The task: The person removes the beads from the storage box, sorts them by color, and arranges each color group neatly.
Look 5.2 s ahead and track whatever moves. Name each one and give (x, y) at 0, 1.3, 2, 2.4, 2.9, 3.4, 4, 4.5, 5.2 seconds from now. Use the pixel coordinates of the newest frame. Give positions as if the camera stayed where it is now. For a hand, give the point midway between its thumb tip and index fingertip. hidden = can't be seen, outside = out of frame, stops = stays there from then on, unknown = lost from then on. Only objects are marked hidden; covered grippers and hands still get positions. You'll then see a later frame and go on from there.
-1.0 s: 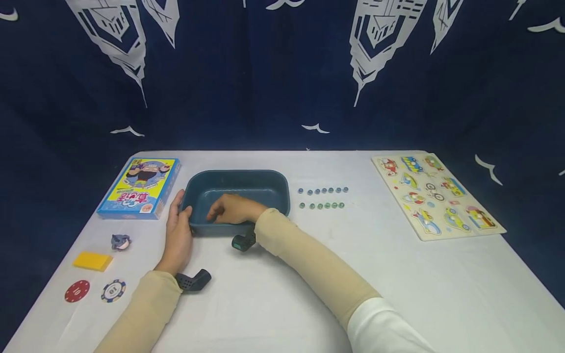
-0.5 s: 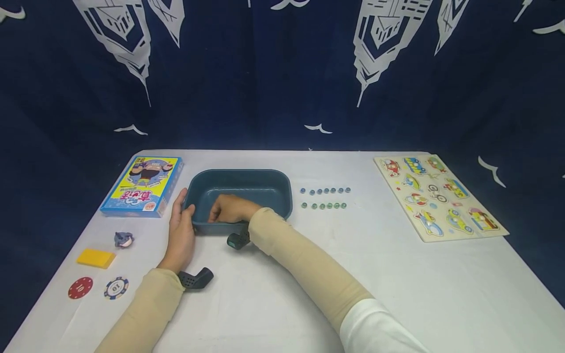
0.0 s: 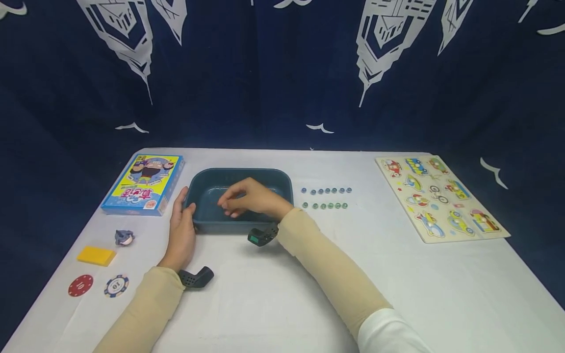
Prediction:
blue glass bead: (222, 206) (353, 176) (356, 190) stops
right hand: (228, 206) (359, 176) (362, 189) (364, 184) (337, 171) (266, 193) (226, 216) (223, 223) (233, 211)

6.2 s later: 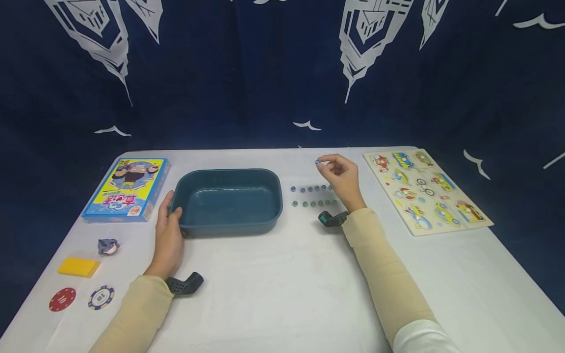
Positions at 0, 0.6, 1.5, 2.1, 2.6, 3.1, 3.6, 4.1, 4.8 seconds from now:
blue glass bead: (318, 162) (352, 180) (351, 186) stops
right hand: (325, 164) (358, 178) (358, 187) (337, 172) (258, 194) (212, 220) (203, 224) (200, 225) (209, 216)

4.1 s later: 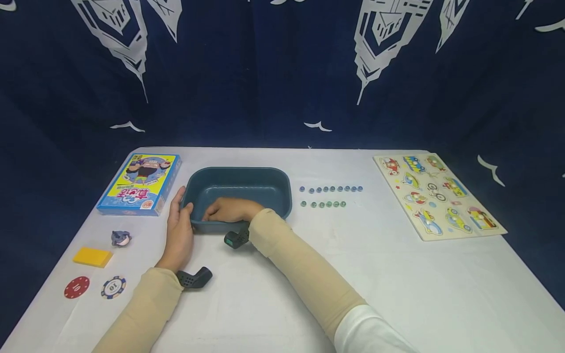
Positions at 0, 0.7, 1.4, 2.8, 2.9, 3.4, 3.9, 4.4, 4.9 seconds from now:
green glass bead: hidden (214, 211) (297, 191) (351, 203) stops
right hand: (211, 221) (220, 213) (301, 192) (357, 202) (358, 198) (313, 190) (256, 207) (249, 220) (253, 222)

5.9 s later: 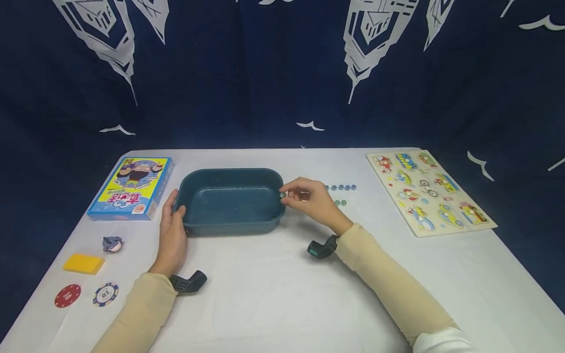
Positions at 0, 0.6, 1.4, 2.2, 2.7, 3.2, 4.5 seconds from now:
green glass bead: (282, 195) (340, 193) (351, 201) stops
right hand: (288, 197) (343, 195) (356, 202) (357, 202) (335, 192) (268, 203) (259, 213)

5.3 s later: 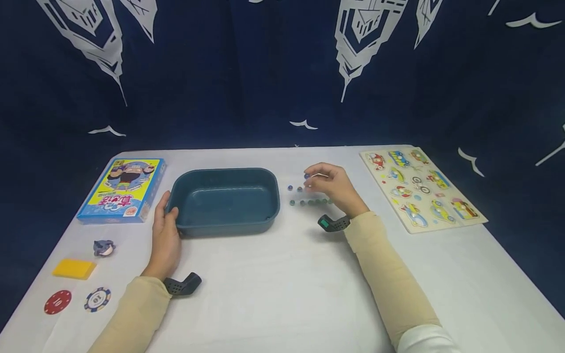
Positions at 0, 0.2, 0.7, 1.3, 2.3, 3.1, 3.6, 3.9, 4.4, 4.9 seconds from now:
blue glass bead: (306, 176) (335, 164) (354, 178) (354, 185) stops
right hand: (312, 178) (339, 167) (360, 177) (360, 184) (304, 176) (253, 214) (260, 220) (260, 221) (269, 218) (256, 216)

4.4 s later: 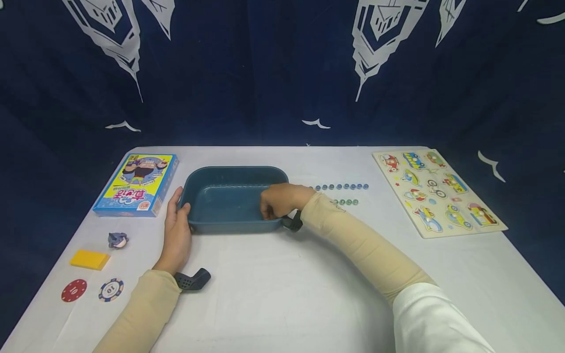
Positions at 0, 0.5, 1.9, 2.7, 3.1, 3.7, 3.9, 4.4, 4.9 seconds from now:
blue glass bead: hidden (261, 213) (379, 175) (374, 186) stops
right hand: (280, 217) (267, 215) (384, 174) (381, 186) (380, 174) (307, 185) (291, 191) (272, 209) (280, 218)

